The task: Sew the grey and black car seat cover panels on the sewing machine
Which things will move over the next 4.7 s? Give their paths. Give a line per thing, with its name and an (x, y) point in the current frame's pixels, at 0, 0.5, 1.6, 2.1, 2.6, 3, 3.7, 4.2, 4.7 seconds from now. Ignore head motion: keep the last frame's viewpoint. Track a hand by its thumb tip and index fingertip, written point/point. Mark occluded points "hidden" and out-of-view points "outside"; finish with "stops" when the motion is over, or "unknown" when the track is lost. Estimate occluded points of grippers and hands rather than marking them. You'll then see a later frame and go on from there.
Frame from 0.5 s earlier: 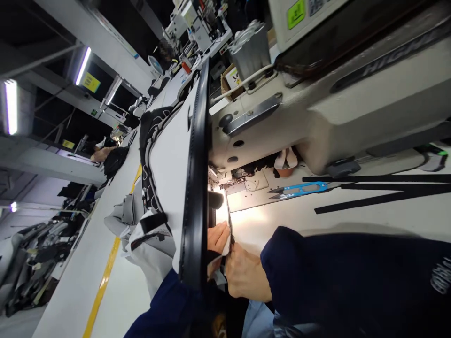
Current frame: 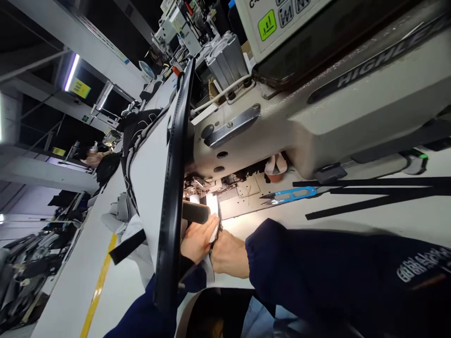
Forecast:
grey and black car seat cover: (141, 183) (139, 178) (159, 175) (165, 176) (168, 178) (170, 173) (164, 178) (163, 173) (166, 169)
left hand: (211, 234)/(219, 220) (208, 228)/(214, 218) (213, 232)/(213, 235) (213, 231)/(215, 231) unknown

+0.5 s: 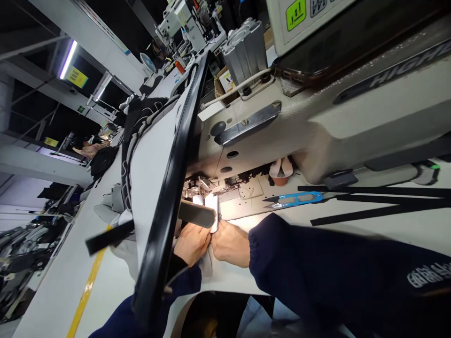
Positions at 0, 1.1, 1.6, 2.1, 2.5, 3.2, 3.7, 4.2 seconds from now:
grey and black car seat cover: (137, 174) (158, 172) (165, 173) (168, 176) (170, 170) (164, 175) (162, 170) (166, 166)
left hand: (207, 229)/(215, 219) (213, 234)/(212, 237) (213, 232)/(214, 232) unknown
right hand: (217, 239)/(216, 242) (223, 243)/(221, 244) (220, 233)/(219, 238) (217, 234)/(216, 241) (216, 252)/(212, 247) (215, 257)/(215, 253) (219, 239)/(221, 242) (210, 225)/(215, 221)

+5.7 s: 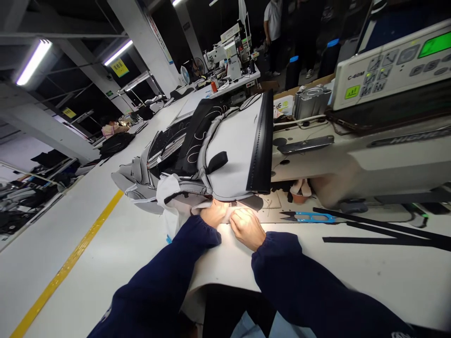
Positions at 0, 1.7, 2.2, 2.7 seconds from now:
grey and black car seat cover: (192, 160) (115, 220) (115, 266) (116, 255)
right hand: (233, 218)/(234, 224) (192, 220)/(192, 213) (171, 307)/(176, 301) (176, 308)/(179, 305)

